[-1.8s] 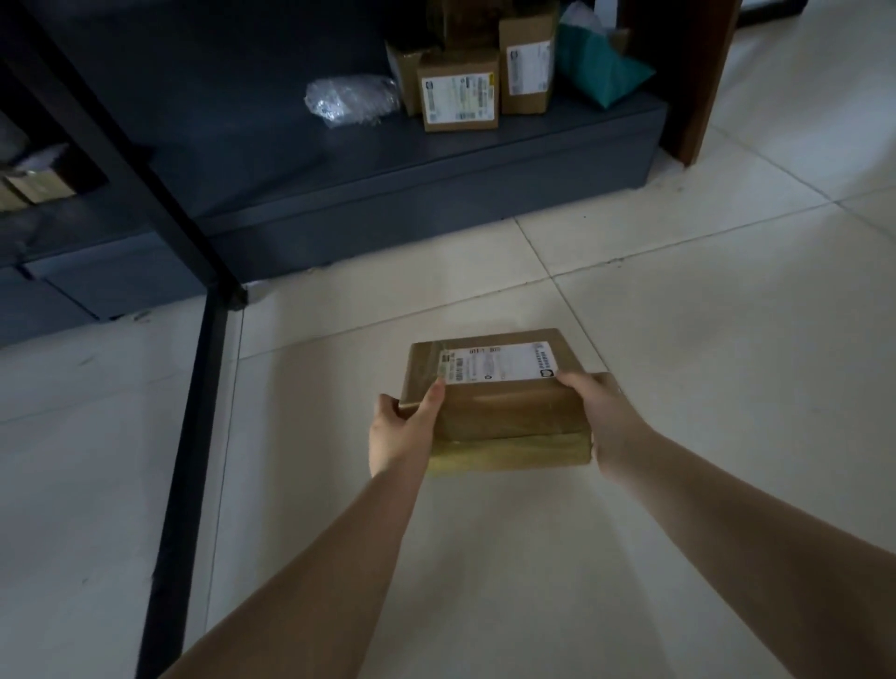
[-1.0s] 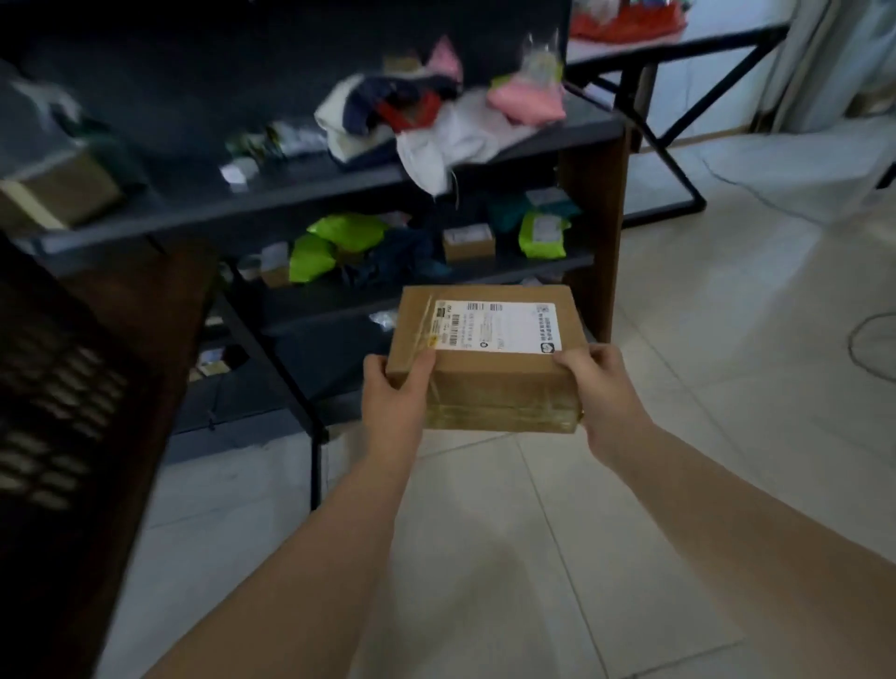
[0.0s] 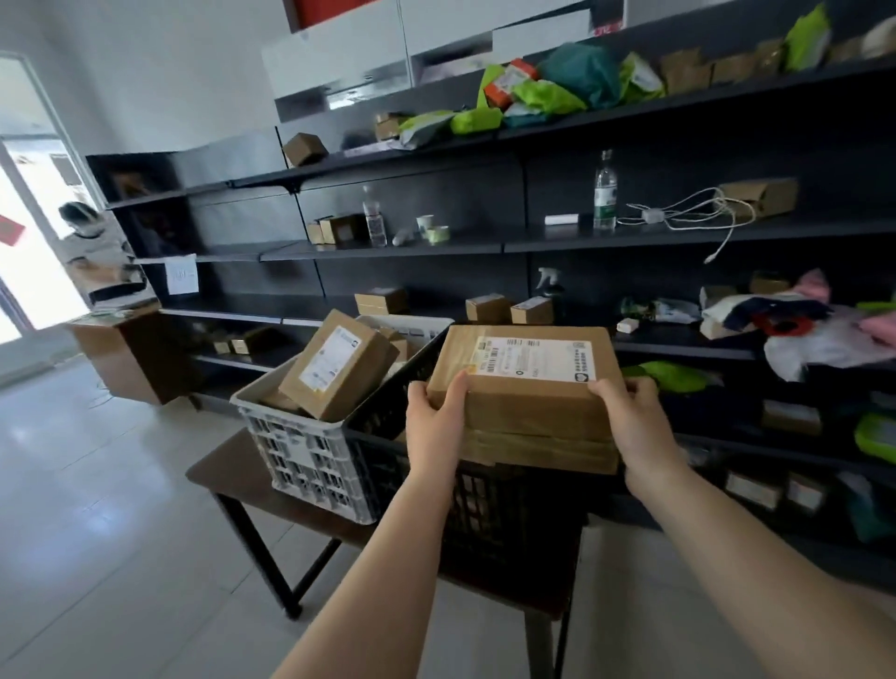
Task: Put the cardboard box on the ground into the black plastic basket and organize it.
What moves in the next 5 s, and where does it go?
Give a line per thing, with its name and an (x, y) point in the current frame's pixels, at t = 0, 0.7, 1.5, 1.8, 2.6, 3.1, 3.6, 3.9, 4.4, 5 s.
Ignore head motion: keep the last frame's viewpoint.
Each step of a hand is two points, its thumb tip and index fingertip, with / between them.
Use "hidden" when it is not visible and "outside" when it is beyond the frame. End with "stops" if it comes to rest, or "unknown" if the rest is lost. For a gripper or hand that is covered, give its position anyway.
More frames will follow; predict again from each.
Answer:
cardboard box with yellow tape: (526, 395) (441, 328) (449, 323) stops
cardboard box with a hole in its side: (451, 443) (451, 443) (451, 443) (451, 443) (455, 451) (490, 343) (545, 333) (541, 338) (521, 339) (533, 339)
left hand: (461, 369)/(445, 382) (427, 324)/(404, 333) (463, 350)/(442, 340) (467, 340)/(450, 334) (432, 449)/(419, 436) (458, 314)/(448, 292) (509, 331)/(503, 314) (492, 332)/(495, 330) (461, 339)/(462, 334) (439, 415)/(440, 407)
right hand: (593, 372)/(608, 379) (493, 333)/(510, 334) (484, 342)/(509, 356) (472, 362)/(503, 350) (435, 464)/(477, 421) (469, 342)/(523, 313) (531, 329)/(588, 311) (525, 328)/(579, 315) (493, 310)/(520, 291) (443, 484)/(455, 444)

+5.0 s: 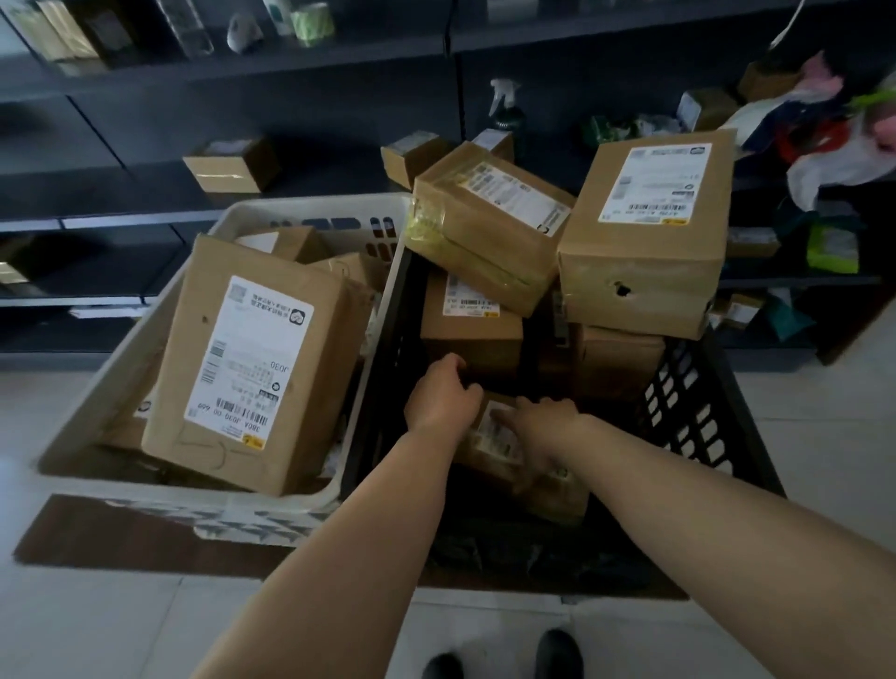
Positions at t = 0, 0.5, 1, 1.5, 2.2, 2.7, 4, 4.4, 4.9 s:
cardboard box with yellow tape: (490, 227) (490, 227) (490, 227) (490, 227) (490, 227) (490, 227) (493, 217) (497, 217) (582, 235)
cardboard box with a hole in its side: (648, 231) (648, 231) (648, 231) (648, 231) (644, 243) (514, 294) (473, 441) stops
small flat cardboard box: (521, 459) (501, 460) (469, 445) (479, 459) (479, 459) (479, 459) hidden hidden hidden
left hand: (474, 381)/(464, 361) (467, 439)/(450, 421) (455, 425)/(451, 421) (470, 374)/(474, 363) (599, 234)/(567, 225) (489, 333)/(423, 278) (518, 260)/(460, 229) (540, 227)/(444, 249) (542, 228)/(500, 222)
right hand: (516, 487)/(494, 407) (477, 467)/(503, 401) (482, 477)/(489, 401) (496, 406)/(492, 402) (673, 237)/(716, 214) (527, 354)/(598, 272) (535, 218)/(566, 186) (541, 211)/(577, 195) (646, 170)/(621, 206)

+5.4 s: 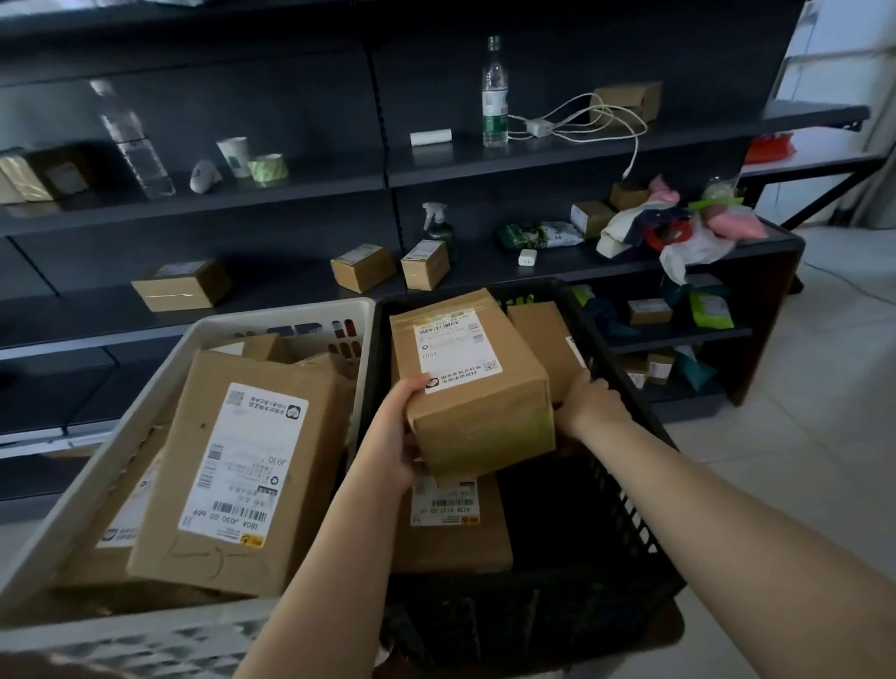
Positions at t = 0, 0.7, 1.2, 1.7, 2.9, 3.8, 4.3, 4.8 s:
cardboard box with yellow tape: (469, 381) (453, 394) (523, 422) (588, 457) (568, 528) (499, 496) stops
cardboard box with wraparound label: (549, 353) (534, 363) (535, 374) stops
large cardboard box with pen scribble: (241, 469) (241, 469) (241, 469) (241, 469) (241, 469) (239, 462) (175, 339) (184, 355)
left hand: (436, 380)/(437, 394) (421, 391)/(398, 391) (485, 413)/(450, 394) (572, 461)/(520, 444) (535, 468)/(532, 440) (193, 484)/(144, 452) (104, 351)/(88, 310) (148, 372)/(149, 342)
right hand: (537, 410)/(585, 372) (496, 421)/(498, 382) (543, 349)/(530, 356) (577, 439)/(601, 393) (547, 489)/(533, 462) (203, 525)/(278, 422) (148, 365)/(191, 319) (218, 356)/(259, 326)

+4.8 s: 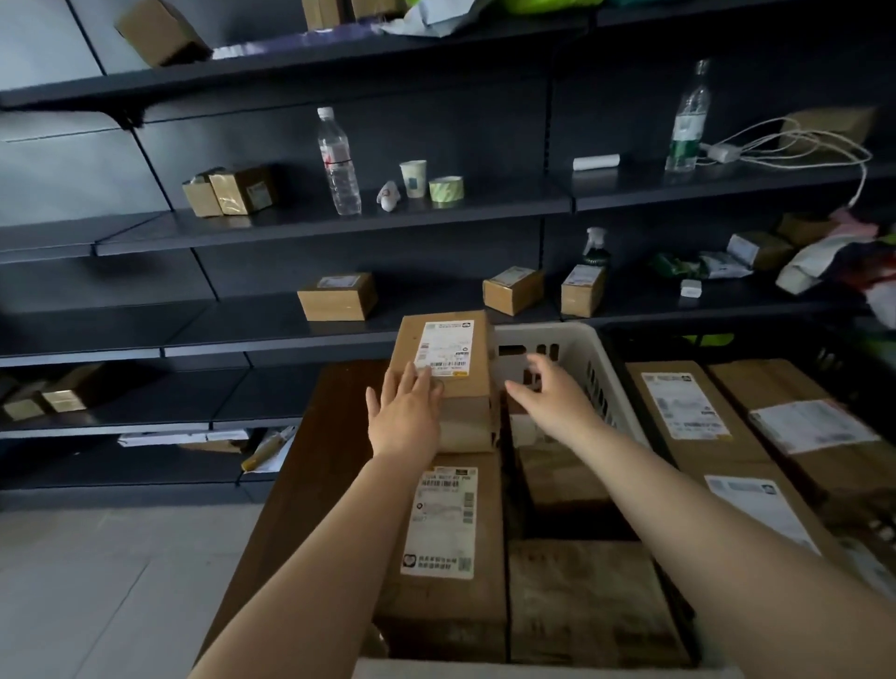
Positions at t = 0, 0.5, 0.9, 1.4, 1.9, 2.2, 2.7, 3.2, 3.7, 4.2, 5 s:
small cardboard box with torn label: (557, 469) (542, 427) (570, 439) (544, 378) (546, 379) (549, 377) (537, 379) (540, 383) (538, 394) stops
dark worn taped cardboard box: (591, 602) (591, 602) (591, 602) (591, 602) (591, 602) (591, 602) (591, 602) (591, 602) (584, 600) (575, 575) (568, 554)
left hand: (432, 387)/(424, 356) (533, 486)/(539, 460) (556, 457)/(545, 414) (549, 469)/(526, 421) (544, 426)/(502, 395) (537, 432)/(496, 410) (529, 438)/(498, 409) (531, 471)/(522, 443) (520, 515)/(538, 495) (516, 519)/(533, 493) (512, 511)/(528, 493)
right hand: (501, 377)/(523, 348) (569, 505)/(537, 443) (546, 447)/(524, 387) (560, 391)/(541, 322) (529, 346)/(524, 320) (539, 338)/(547, 308) (532, 406)/(534, 388) (524, 440)/(526, 392) (589, 629)/(544, 506) (539, 500)/(545, 479) (505, 504)/(514, 460)

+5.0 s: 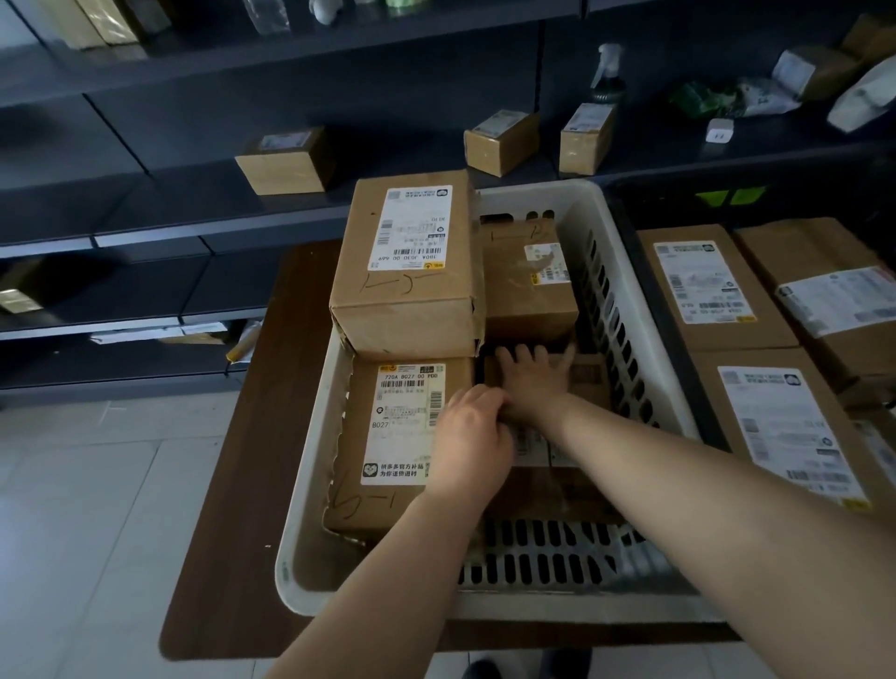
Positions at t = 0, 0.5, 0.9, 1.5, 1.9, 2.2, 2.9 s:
large cardboard box with pen scribble: (409, 259) (409, 259) (409, 259) (497, 324) (557, 376) (566, 386) (542, 390)
dark worn taped cardboard box: (553, 448) (567, 495) (563, 483) (563, 483) (563, 483) (563, 483) hidden
left hand: (490, 417)/(510, 395) (488, 415)/(511, 392) (349, 312)/(303, 284) (461, 358)/(407, 340) (525, 415)/(472, 365) (536, 426)/(492, 384) (512, 458)/(498, 409)
right hand: (486, 398)/(497, 351) (490, 431)/(500, 381) (483, 256)/(476, 250) (517, 339)/(548, 304) (583, 415)/(633, 374) (591, 424)/(641, 399) (572, 488)/(584, 405)

